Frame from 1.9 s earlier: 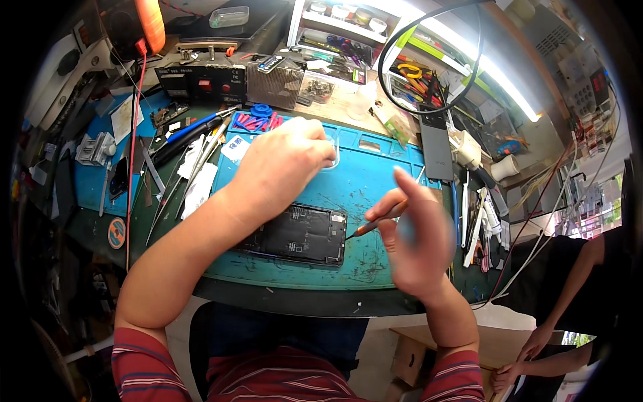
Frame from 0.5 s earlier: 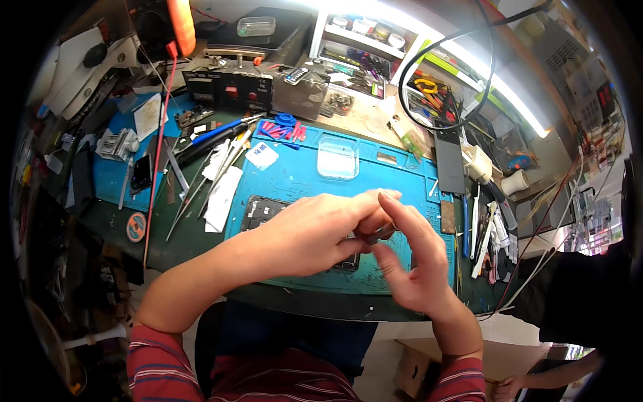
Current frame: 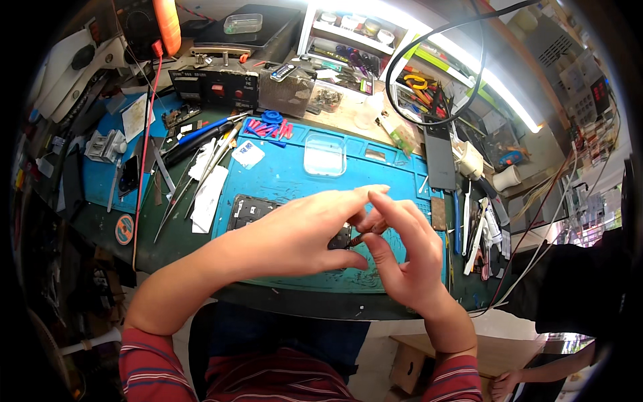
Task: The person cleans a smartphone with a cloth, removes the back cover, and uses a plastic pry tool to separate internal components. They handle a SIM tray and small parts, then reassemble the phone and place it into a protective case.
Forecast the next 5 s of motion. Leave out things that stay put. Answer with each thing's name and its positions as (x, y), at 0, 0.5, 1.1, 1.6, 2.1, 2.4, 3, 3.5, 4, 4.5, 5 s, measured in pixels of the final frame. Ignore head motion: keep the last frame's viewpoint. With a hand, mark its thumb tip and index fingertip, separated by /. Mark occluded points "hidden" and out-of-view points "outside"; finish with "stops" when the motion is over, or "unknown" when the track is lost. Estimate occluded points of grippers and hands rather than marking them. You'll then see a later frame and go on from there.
precision screwdriver: (374, 230) (388, 226) (369, 227) (373, 226) (359, 235) (366, 227) (363, 224) (365, 226) (363, 225) (363, 223) (389, 218)
left hand: (353, 251)/(385, 193) (343, 249)/(341, 233) (327, 161)/(338, 143) (347, 244)/(358, 224) (354, 251)/(379, 195) (353, 251)/(375, 196) (348, 243)/(375, 183) (352, 250)/(379, 191) (350, 248)/(379, 184) (350, 253)/(372, 194) (335, 247)/(332, 237)
right hand: (369, 236)/(366, 190) (385, 227)/(404, 182) (363, 231)/(364, 190) (366, 231)/(366, 190) (351, 246)/(344, 206) (355, 239)/(351, 197) (364, 232)/(357, 186) (358, 236)/(352, 189) (359, 232)/(354, 185) (358, 232)/(355, 182) (385, 220)/(407, 171)

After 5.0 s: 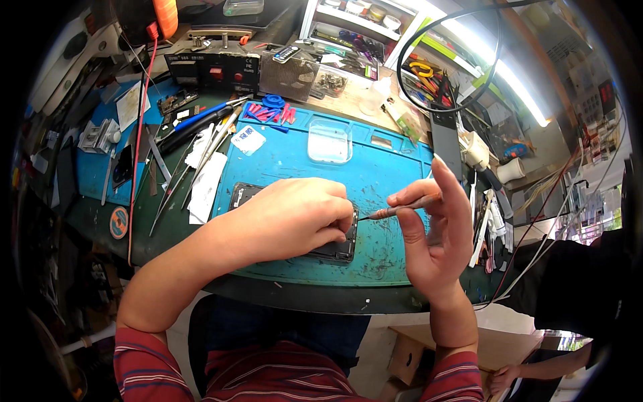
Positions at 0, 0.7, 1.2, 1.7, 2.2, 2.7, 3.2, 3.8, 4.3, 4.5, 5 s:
precision screwdriver: (400, 208) (384, 241) (381, 250) (377, 247) (377, 247) (382, 240) (413, 227) (377, 244) (368, 246) (370, 242) (365, 247)
left hand: (340, 238)/(338, 227) (336, 188)/(345, 174) (335, 183)/(364, 154) (367, 270)/(387, 212) (361, 261)/(383, 211) (372, 266)/(379, 225) (343, 222)/(337, 214) (334, 190)/(346, 173) (360, 262)/(383, 202) (357, 263)/(378, 204) (348, 254)/(374, 193)
right hand: (394, 210)/(420, 159) (367, 250)/(367, 212) (373, 254)/(366, 220) (376, 251)/(367, 214) (378, 244)/(369, 208) (371, 251)/(371, 206) (395, 232)/(424, 185) (364, 250)/(364, 214) (363, 250)/(355, 216) stops

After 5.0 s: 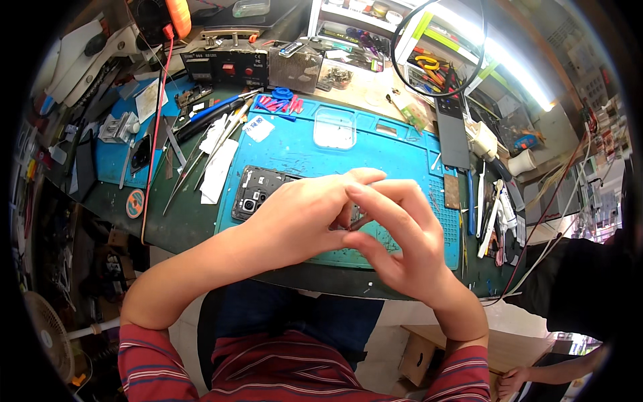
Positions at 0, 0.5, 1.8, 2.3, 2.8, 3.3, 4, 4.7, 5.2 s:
black opened smartphone: (261, 191) (261, 191) (261, 191) (318, 209) (330, 222) (322, 231) (328, 236) (327, 234) (331, 222)
precision screwdriver: (362, 222) (364, 219) (480, 160) hidden hidden hidden hidden hidden hidden
metal tweezers with yellow marking: (463, 242) (463, 242) (463, 242) (463, 242) (472, 250) (346, 243) (325, 218) (384, 186) (374, 196)
left hand: (350, 235)/(376, 176) (348, 247)/(379, 178) (333, 180)/(339, 151) (310, 215)/(320, 180) (317, 205)/(317, 183) (250, 239)/(257, 202) (303, 230)/(298, 200) (274, 199)/(268, 191) (293, 203)/(319, 187)
right hand: (363, 229)/(351, 184) (361, 227)/(350, 178) (480, 149)/(496, 127) (467, 236)/(474, 223) (452, 246)/(461, 239) (348, 249)/(342, 235) (338, 248)/(336, 227) (362, 235)/(369, 204) (350, 267)/(367, 202)

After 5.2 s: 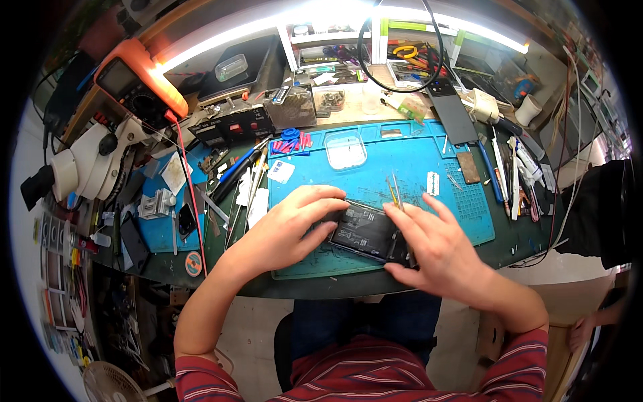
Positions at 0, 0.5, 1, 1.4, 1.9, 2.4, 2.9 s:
metal tweezers with yellow marking: (397, 198) (416, 186) (363, 213) (370, 225) stops
left hand: (329, 226)/(347, 206) (329, 231)/(339, 206) (327, 254)/(339, 212) (335, 259)/(342, 215) stops
right hand: (395, 267)/(391, 206) (423, 196)/(408, 174) (375, 215)/(373, 210) (370, 229)/(377, 223) stops

